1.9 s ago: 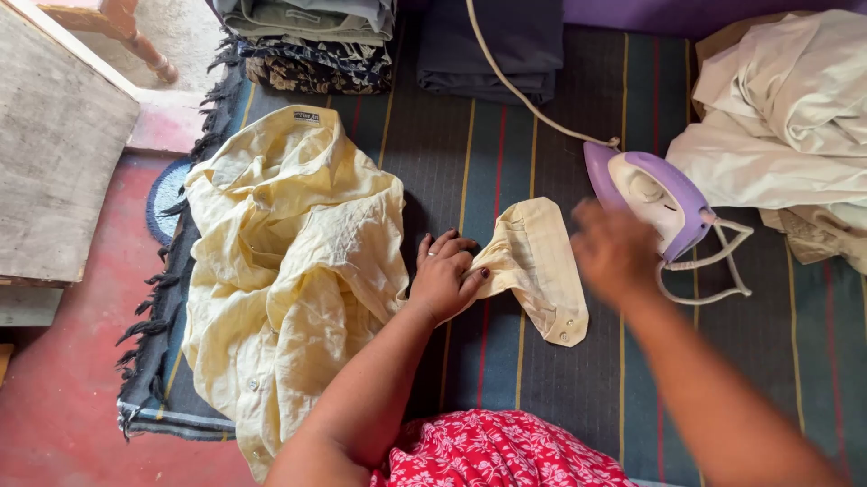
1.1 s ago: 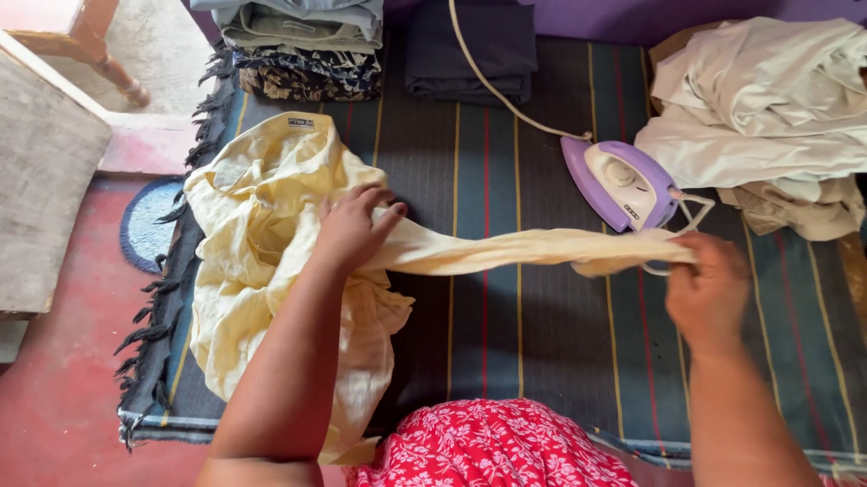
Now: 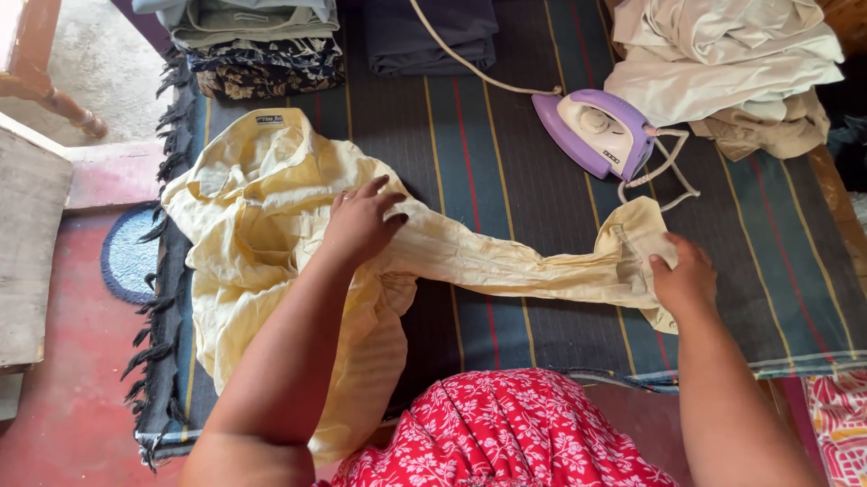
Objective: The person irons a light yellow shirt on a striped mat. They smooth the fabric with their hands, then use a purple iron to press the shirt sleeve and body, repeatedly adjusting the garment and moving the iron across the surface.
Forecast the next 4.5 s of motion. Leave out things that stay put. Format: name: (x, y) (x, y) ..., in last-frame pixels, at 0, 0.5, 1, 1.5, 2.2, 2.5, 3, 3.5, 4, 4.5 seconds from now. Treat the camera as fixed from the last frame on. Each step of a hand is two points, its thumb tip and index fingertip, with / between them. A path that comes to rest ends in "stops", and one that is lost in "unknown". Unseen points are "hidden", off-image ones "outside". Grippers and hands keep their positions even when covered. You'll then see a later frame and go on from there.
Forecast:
light yellow shirt: (298, 243) (299, 235) (340, 254) (296, 243) (286, 233) (283, 234) (282, 235) (301, 240) (301, 239) (342, 258)
left hand: (404, 219)/(402, 196) (368, 193)/(363, 183) (359, 177)/(354, 161) (400, 272)/(402, 225) (380, 216)/(387, 207) (386, 218)/(386, 216) (379, 215)/(384, 211) (414, 239)/(413, 224) (397, 228)/(394, 224) (358, 174)/(358, 165)
right hand: (650, 258)/(666, 233) (692, 257)/(700, 253) (714, 244)/(716, 241) (756, 227)/(786, 221) (811, 177)/(820, 168) (808, 171)/(820, 165) (828, 174)/(834, 170) (830, 188)/(837, 181) (832, 190)/(838, 186) (819, 190)/(825, 186)

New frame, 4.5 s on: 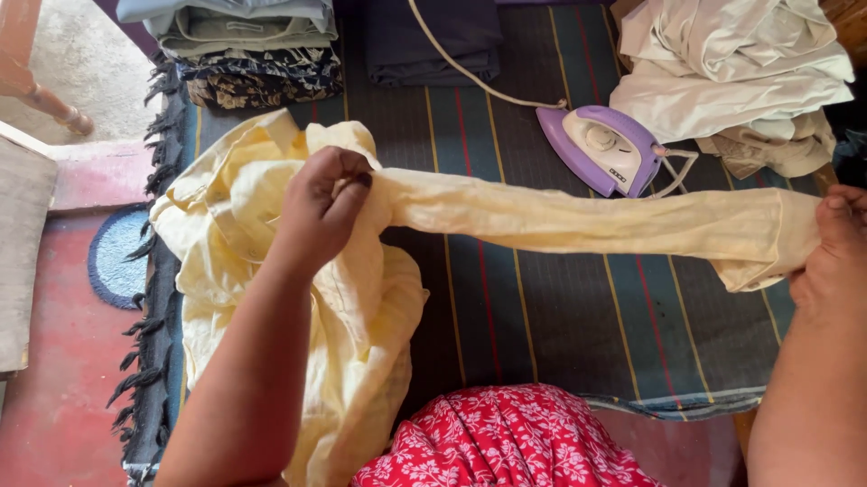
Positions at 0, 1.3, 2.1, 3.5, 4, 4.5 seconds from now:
light yellow shirt: (341, 271) (324, 276) (334, 281) (345, 263) (361, 257) (364, 318)
left hand: (360, 186)/(360, 176) (321, 194)/(326, 184) (352, 199)/(353, 191) (355, 127)/(351, 117) (325, 133)/(323, 122) (231, 260)/(240, 243)
right hand: (824, 210)/(830, 205) (725, 243)/(723, 236) (661, 244)/(667, 251) unknown

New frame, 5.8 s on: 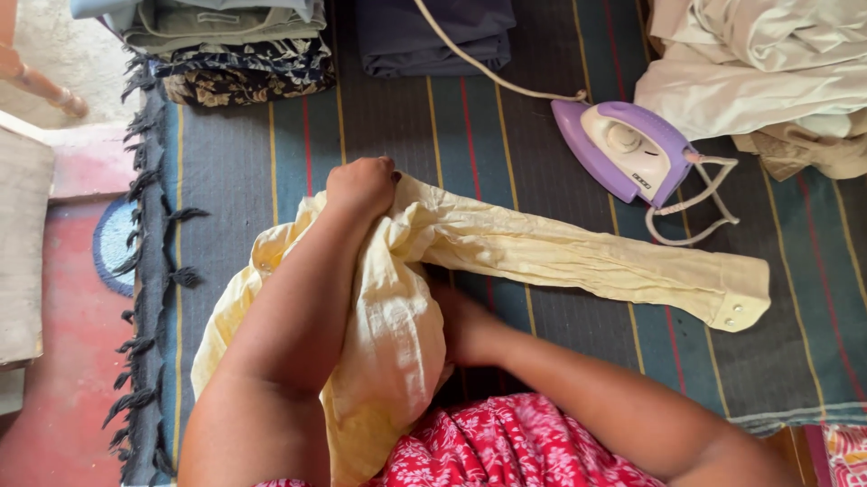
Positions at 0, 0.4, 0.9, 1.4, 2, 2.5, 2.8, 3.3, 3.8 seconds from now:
light yellow shirt: (390, 304) (382, 308) (374, 311) (379, 309) (375, 313) (383, 312) (384, 307) stops
left hand: (395, 176)/(389, 176) (384, 181)/(387, 181) (381, 182)/(391, 178) (386, 186)/(391, 183) (387, 181)/(387, 177) (433, 221)/(428, 206) (430, 191)/(427, 188) (414, 182)/(412, 182) (409, 186)/(410, 185)
right hand: (413, 339)/(403, 309) (414, 394)/(400, 370) (365, 357)/(351, 334) (435, 371)/(427, 356) (420, 387)/(401, 368) (450, 300)/(448, 280) (466, 274)/(468, 243) (472, 326)/(464, 321) (424, 339)/(425, 323)

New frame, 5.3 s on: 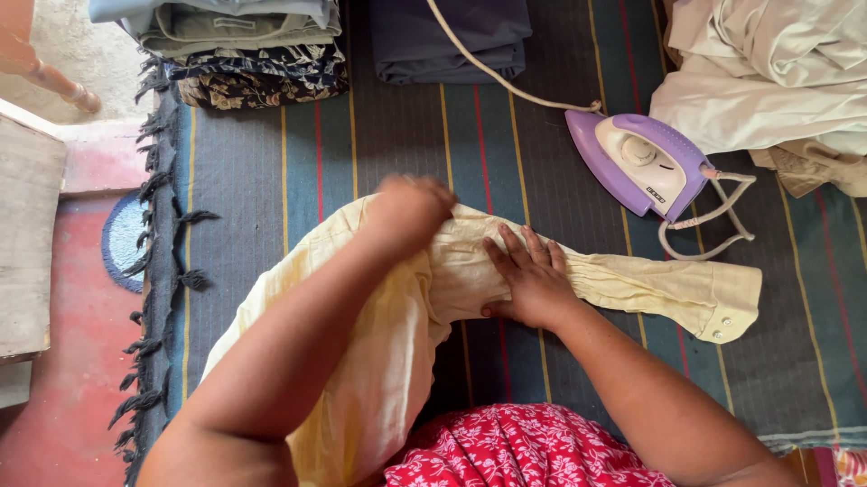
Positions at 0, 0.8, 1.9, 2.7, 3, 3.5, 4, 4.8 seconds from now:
left hand: (444, 220)/(444, 210) (403, 301)/(425, 232) (418, 310)/(434, 213) (405, 203)/(392, 184) (404, 198)/(408, 183) (405, 188)/(415, 187) (393, 179)/(402, 175) (468, 176)/(468, 171)
right hand: (483, 317)/(485, 242) (468, 341)/(447, 277) (496, 293)/(496, 279) (452, 323)/(446, 239) (451, 323)/(444, 240) (458, 319)/(431, 258) (455, 329)/(433, 302) (412, 301)/(414, 250)

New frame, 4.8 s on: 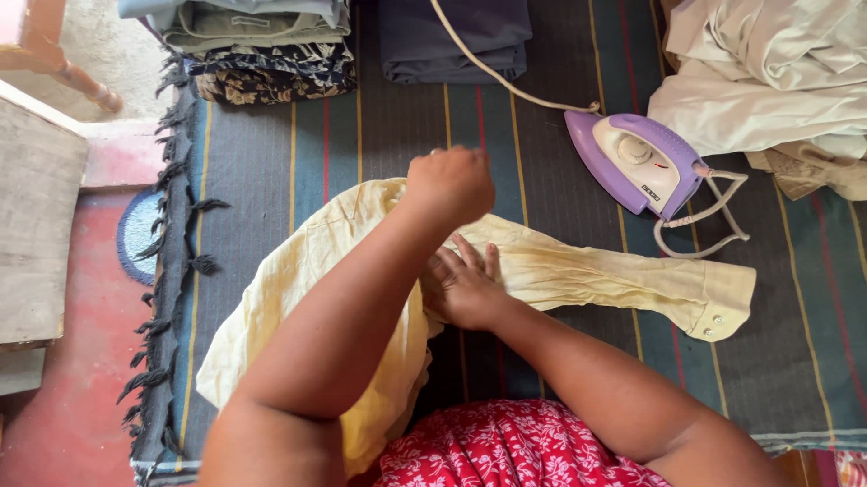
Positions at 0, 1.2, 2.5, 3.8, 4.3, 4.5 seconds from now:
light yellow shirt: (400, 318) (334, 291) (319, 287) (317, 293) stops
left hand: (476, 175)/(475, 170) (463, 255)/(432, 200) (426, 257)/(401, 202) (425, 259)/(395, 203) stops
right hand: (417, 300)/(419, 249) (595, 306)/(612, 261) (702, 251)/(701, 254) (597, 267)/(599, 250) (581, 271)/(591, 236) (598, 280)/(618, 241)

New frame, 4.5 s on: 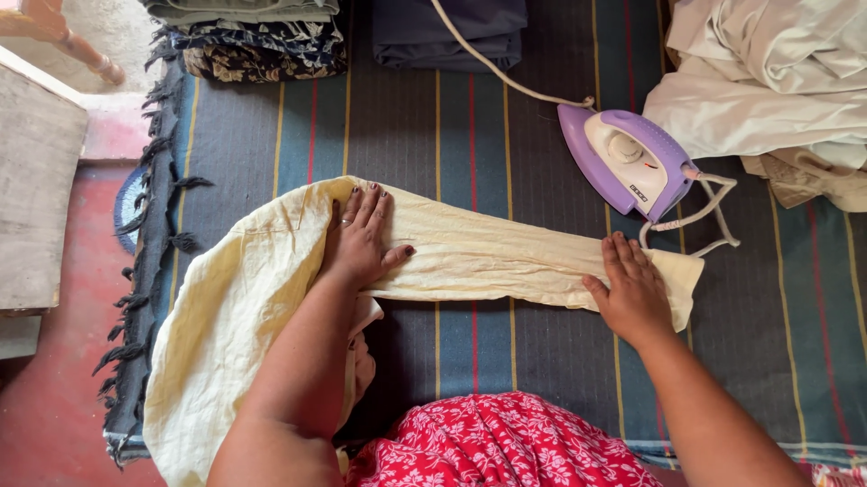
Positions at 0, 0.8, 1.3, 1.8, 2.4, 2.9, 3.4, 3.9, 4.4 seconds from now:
purple and white iron: (627, 158) (627, 158) (627, 158) (627, 158) (627, 158) (619, 161) (632, 252) (618, 271) (579, 260)
left hand: (412, 248)/(385, 192) (410, 248)/(385, 193) (408, 248)/(381, 193) (408, 247)/(382, 191) (409, 248)/(381, 193) (409, 249)/(381, 194) (407, 248)/(380, 192) (399, 227)/(370, 186) (393, 222)/(371, 187)
right hand: (585, 278)/(608, 240) (666, 261)/(695, 249) (676, 272)/(695, 289) (682, 251)/(698, 260) (686, 244)/(715, 252) (614, 140)/(644, 106) (660, 262)/(661, 221) (632, 276)/(638, 245) (584, 263)/(591, 232)

